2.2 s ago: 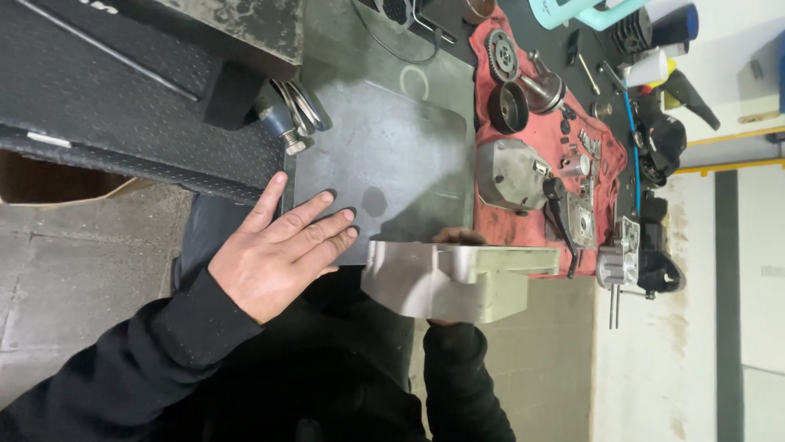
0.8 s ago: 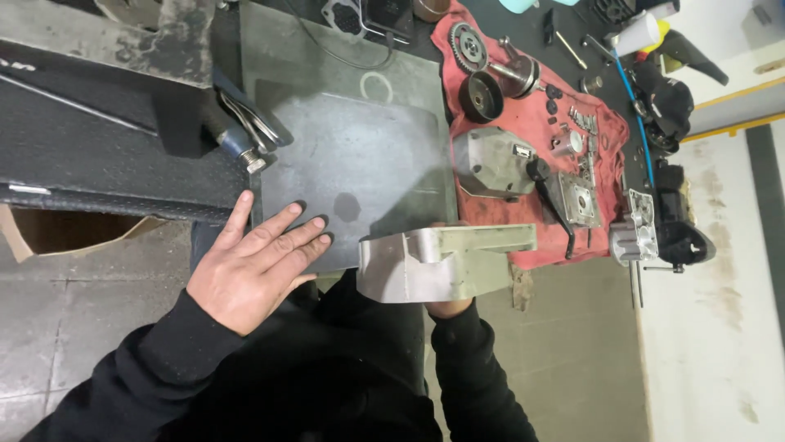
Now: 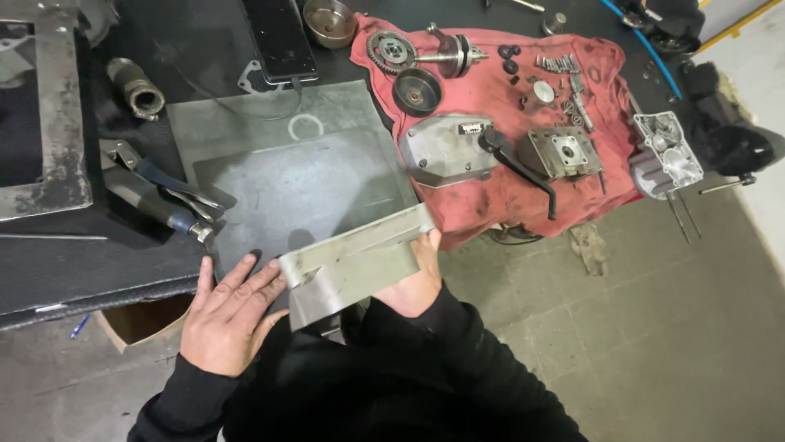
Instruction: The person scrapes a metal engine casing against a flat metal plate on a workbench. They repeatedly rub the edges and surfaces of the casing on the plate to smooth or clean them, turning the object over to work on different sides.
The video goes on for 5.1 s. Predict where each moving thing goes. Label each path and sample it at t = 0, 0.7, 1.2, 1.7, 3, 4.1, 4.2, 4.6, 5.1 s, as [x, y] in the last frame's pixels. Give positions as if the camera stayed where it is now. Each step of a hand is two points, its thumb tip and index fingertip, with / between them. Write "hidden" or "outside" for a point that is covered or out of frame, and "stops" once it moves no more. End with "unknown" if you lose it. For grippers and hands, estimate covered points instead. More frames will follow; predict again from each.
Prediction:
silver metal engine casing half: [356, 266] [339, 267] [379, 252] [330, 266] [339, 259] [354, 255] [363, 250] [334, 262] [366, 250]
left hand: [281, 312]/[281, 278] [269, 318]/[269, 296] [284, 313]/[281, 277] [265, 313]/[264, 297] [268, 317]/[263, 299] [256, 323]/[270, 302] [257, 327]/[275, 299] [263, 321]/[258, 311] [259, 325]/[275, 298]
right hand: [352, 274]/[355, 241] [355, 293]/[364, 249] [373, 282]/[379, 240] [345, 292]/[350, 254] [338, 285]/[357, 249] [343, 290]/[374, 245] [348, 289]/[379, 243] [327, 297]/[352, 256] [352, 285]/[383, 242]

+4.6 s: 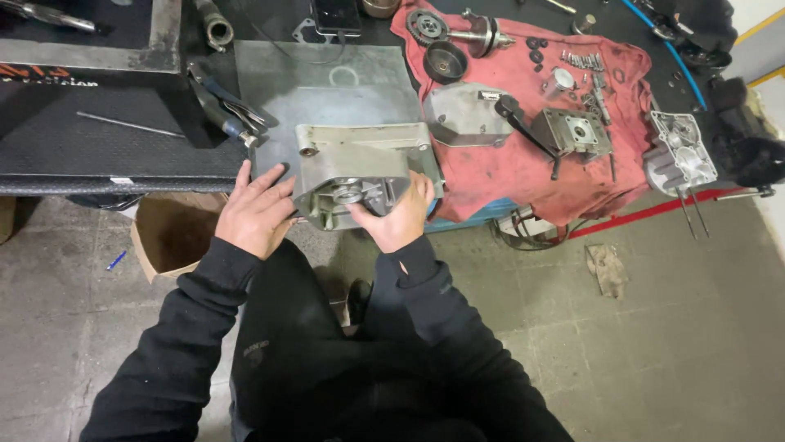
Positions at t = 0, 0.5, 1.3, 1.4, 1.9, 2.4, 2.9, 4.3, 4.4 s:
silver metal engine casing half: [358, 172] [386, 169] [390, 168] [393, 166] [353, 166] [390, 166] [392, 170] [379, 164] [379, 164]
left hand: [292, 221]/[290, 207] [289, 220]/[305, 191] [291, 219]/[307, 190] [291, 218]/[307, 189] [295, 218]/[290, 195] [296, 217]/[285, 201] [294, 219]/[288, 202] [293, 216]/[281, 199] [293, 216]/[281, 200]
right hand: [349, 205]/[374, 167] [371, 201]/[402, 162] [374, 201]/[402, 163] [374, 200]/[404, 162] [354, 202]/[382, 164] [373, 201]/[401, 162] [376, 203]/[402, 163] [368, 198]/[396, 158] [366, 198]/[393, 158]

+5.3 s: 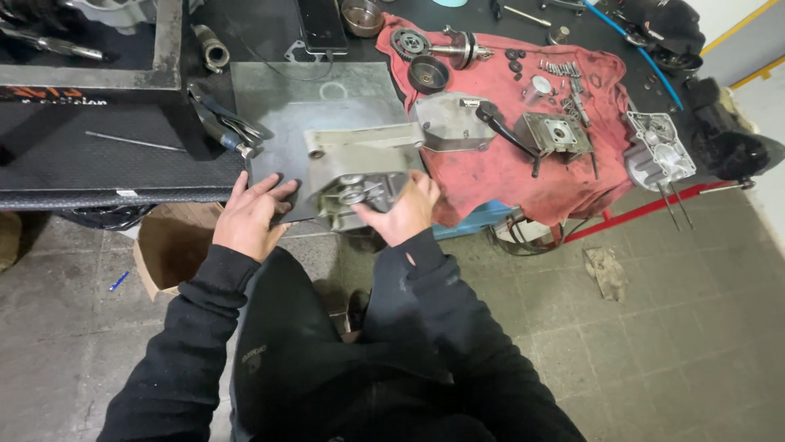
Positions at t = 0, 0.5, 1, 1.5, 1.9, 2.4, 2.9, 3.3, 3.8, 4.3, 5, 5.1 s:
silver metal engine casing half: [363, 173] [343, 177] [363, 174] [330, 177] [359, 174] [354, 173] [368, 177] [320, 177] [318, 179] [385, 172] [336, 178] [342, 178]
left hand: [288, 225]/[280, 207] [289, 228]/[283, 206] [289, 226]/[282, 208] [288, 227]/[284, 201] [290, 225]/[280, 206] [288, 225]/[279, 209] [287, 227]/[279, 210] [282, 226]/[283, 189] [286, 227]/[284, 192] [288, 225]/[279, 209] stops
right hand: [354, 208]/[377, 169] [342, 210]/[366, 173] [357, 209]/[386, 170] [333, 212]/[359, 173] [354, 209]/[383, 171] [350, 206]/[380, 168] [355, 206]/[383, 170] [321, 214]/[358, 166] [328, 214]/[369, 170] [371, 206]/[402, 168] [335, 211]/[367, 173] [341, 209]/[377, 171]

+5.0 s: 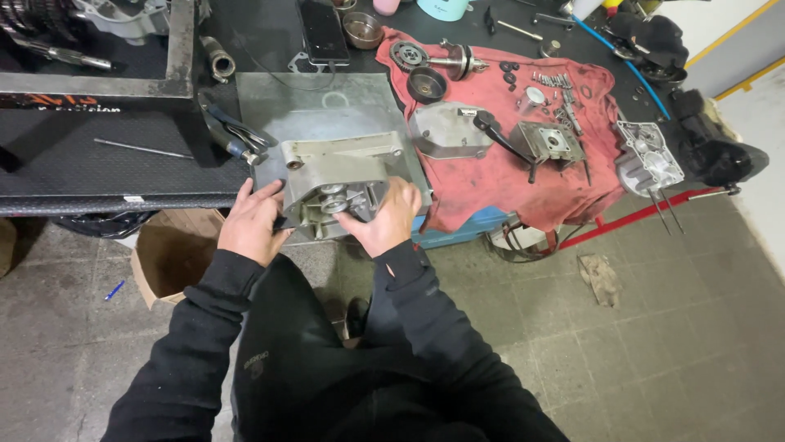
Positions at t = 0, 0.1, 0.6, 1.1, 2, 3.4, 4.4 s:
silver metal engine casing half: [340, 183] [345, 182] [388, 180] [384, 183] [376, 189] [364, 185] [366, 182]
left hand: [289, 231]/[280, 210] [290, 231]/[281, 211] [290, 232]/[283, 215] [288, 233]/[290, 207] [293, 235]/[309, 208] [294, 237]/[294, 220] [296, 234]/[292, 219]
right hand: [338, 215]/[370, 177] [344, 213]/[380, 175] [373, 211]/[406, 174] [368, 214]/[397, 173] [364, 208]/[380, 176] [360, 195]/[376, 168] [366, 193]/[381, 163]

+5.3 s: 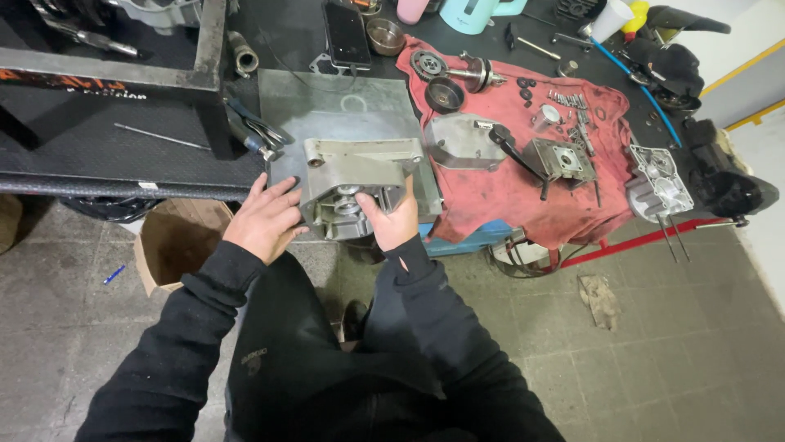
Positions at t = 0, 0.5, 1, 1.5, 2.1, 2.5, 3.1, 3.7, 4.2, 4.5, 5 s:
silver metal engine casing half: [358, 184] [394, 179] [377, 182] [352, 184] [384, 182] [371, 184] [345, 184] [399, 179] [362, 183] stops
right hand: [360, 195]/[378, 169] [391, 191]/[400, 168] [376, 193]/[392, 168] [355, 196]/[373, 170] [384, 192]/[401, 165] [372, 194]/[389, 169] [351, 195]/[371, 170] [396, 192]/[407, 168] [365, 194]/[383, 168] [357, 195]/[386, 166] [365, 194]/[386, 168]

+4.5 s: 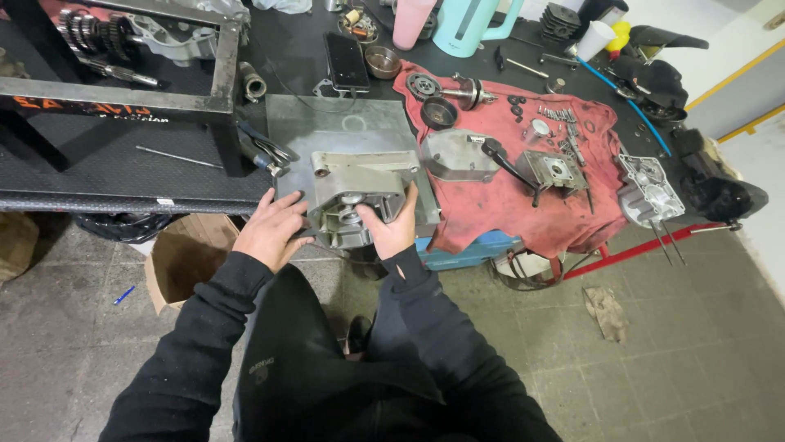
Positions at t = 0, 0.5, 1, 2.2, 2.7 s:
silver metal engine casing half: [362, 195] [365, 195] [401, 190] [391, 193] [399, 191]
right hand: [361, 206]/[388, 179] [369, 205]/[388, 180] [398, 203]/[413, 179] stops

